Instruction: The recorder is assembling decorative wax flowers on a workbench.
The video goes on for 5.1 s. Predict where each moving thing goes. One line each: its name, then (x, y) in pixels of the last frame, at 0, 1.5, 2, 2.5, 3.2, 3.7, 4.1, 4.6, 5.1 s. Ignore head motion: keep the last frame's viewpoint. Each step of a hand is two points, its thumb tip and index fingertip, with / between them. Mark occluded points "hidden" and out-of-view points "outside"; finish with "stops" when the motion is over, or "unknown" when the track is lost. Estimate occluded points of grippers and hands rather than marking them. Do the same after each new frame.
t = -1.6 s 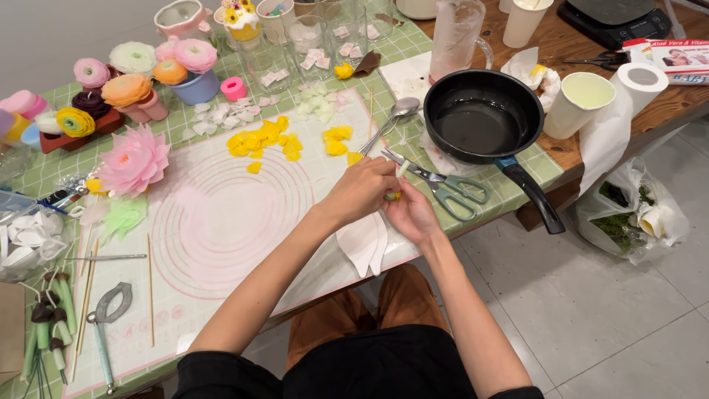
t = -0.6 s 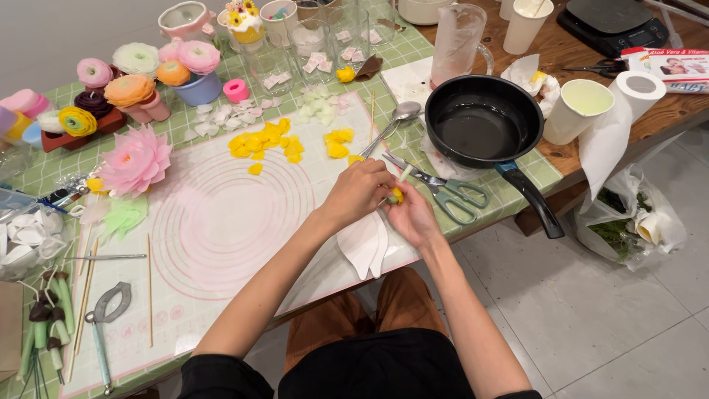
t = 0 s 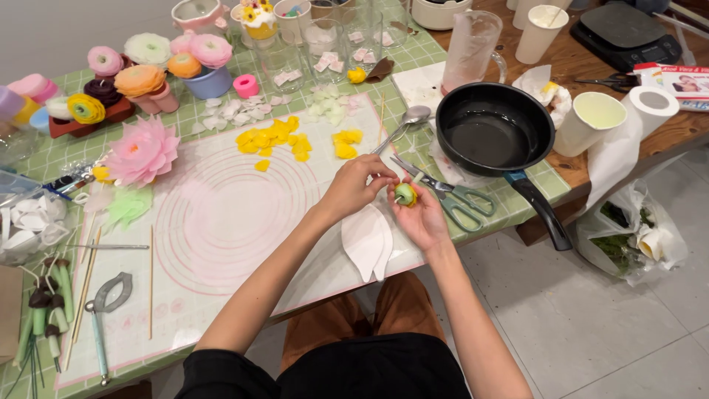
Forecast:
yellow wax petal: hidden (287, 129) (450, 126) (462, 134) (477, 145) (406, 179) (403, 190) hidden hidden
left hand: (387, 181)/(396, 177) (291, 131)/(289, 124) (447, 121)/(456, 106) (485, 135)/(497, 132) (469, 137)/(480, 132) (401, 173)/(418, 165) (397, 189)/(421, 175) (398, 195)/(420, 179) (399, 196)/(419, 186)
right hand: (415, 183)/(405, 177) (420, 178)/(403, 174) (415, 181)/(394, 174) (406, 186)/(385, 174) (410, 185)/(392, 177) stops

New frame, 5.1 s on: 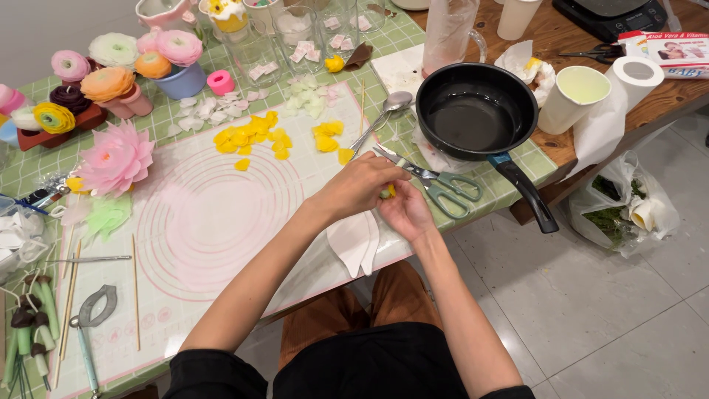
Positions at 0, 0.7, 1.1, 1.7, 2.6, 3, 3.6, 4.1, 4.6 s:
yellow wax petal: hidden hidden hidden hidden hidden hidden hidden (351, 94) (464, 119)
left hand: (386, 189)/(406, 178) (381, 189)/(393, 180) (382, 190)/(394, 180) (381, 189)/(394, 178) (309, 130)/(309, 120) (268, 138)/(267, 135) (269, 138)/(267, 132) (346, 96)/(352, 86) (460, 111)/(462, 110)

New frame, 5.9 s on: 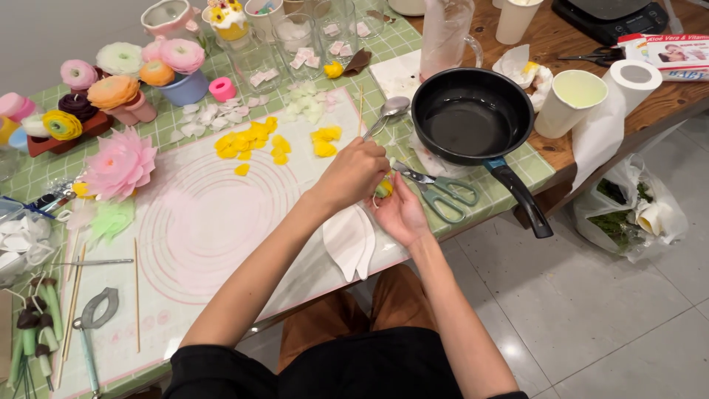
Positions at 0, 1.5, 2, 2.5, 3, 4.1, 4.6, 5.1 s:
yellow wax flower with green center and stem: (383, 188) (389, 189) (389, 190) (389, 188) (389, 186) (399, 173) stops
left hand: (382, 176)/(385, 174) (381, 193)/(389, 178) (379, 192)/(385, 187) (380, 193)/(386, 185) (381, 191)/(386, 175) (393, 167)/(396, 159) (385, 162)/(388, 163) (382, 159)/(385, 165)
right hand: (399, 173)/(385, 172) (396, 175)/(386, 171) (394, 178)/(386, 172) (399, 174)/(387, 168) (404, 172)/(387, 169) (408, 161)/(383, 157) (406, 158)/(381, 160) (403, 160)/(378, 161)

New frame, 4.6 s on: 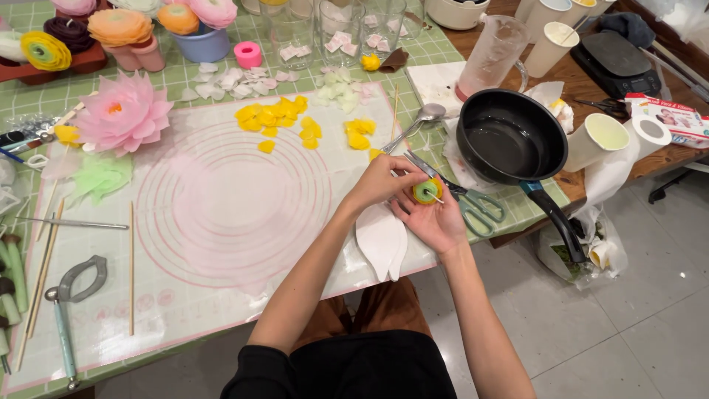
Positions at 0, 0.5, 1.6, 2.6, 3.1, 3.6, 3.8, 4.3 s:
yellow wax flower with green center and stem: (428, 191) (426, 190) (425, 199) (421, 203) (422, 203) (414, 203) (409, 202) hidden
left hand: (421, 177)/(421, 178) (419, 174)/(419, 180) (414, 204)/(435, 184) (294, 118)/(293, 112) (284, 121)/(279, 115) (323, 94)/(326, 91) (424, 120)/(435, 117) (490, 146)/(499, 143)
right hand: (440, 177)/(417, 174) (435, 178)/(412, 174) (433, 181)/(409, 173) (430, 182)/(412, 185) (430, 182)/(414, 186) (427, 185)/(407, 182) (423, 190)/(399, 178) (418, 191)/(402, 180)

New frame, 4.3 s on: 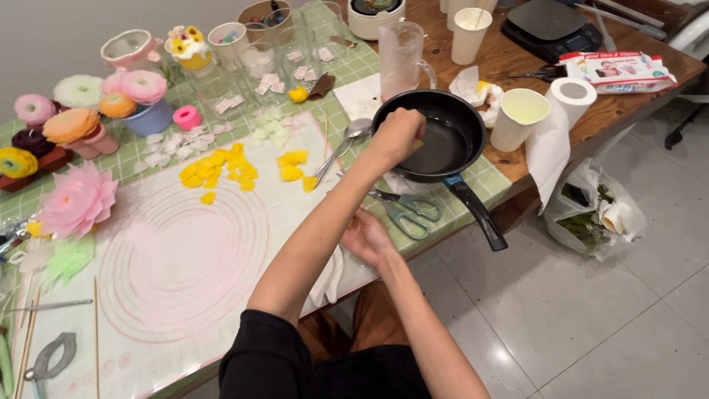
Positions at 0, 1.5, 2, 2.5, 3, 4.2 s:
yellow wax petal: (419, 144) (360, 179) (349, 206) hidden hidden hidden
left hand: (412, 138)/(419, 134) (353, 178)/(364, 172) (345, 202)/(352, 192) (341, 217)/(358, 194) (340, 215)/(358, 193) (339, 198)/(348, 177)
right hand: (352, 203)/(335, 196) (357, 195)/(342, 193) (360, 193)/(346, 186) (361, 195)/(345, 190) (361, 195)/(346, 190) (368, 188)/(346, 192)

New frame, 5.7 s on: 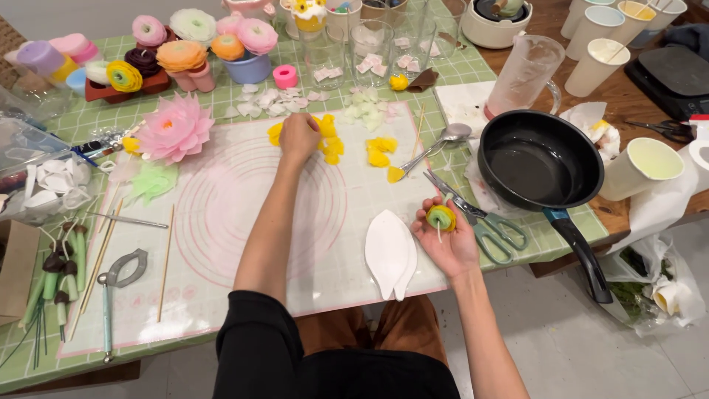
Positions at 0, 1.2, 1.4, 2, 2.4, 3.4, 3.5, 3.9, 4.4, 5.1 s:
yellow wax petal: hidden hidden hidden hidden (525, 171) (451, 218) (450, 219) (450, 219) (449, 220) hidden
left hand: (313, 133)/(316, 130) (531, 167)/(554, 162) (525, 171)/(548, 163) (523, 169)/(542, 162) (522, 157)/(543, 151) (447, 211)/(474, 201) (446, 213)/(474, 202) (443, 214)/(476, 201) (444, 213)/(474, 201) (443, 204)/(470, 192)

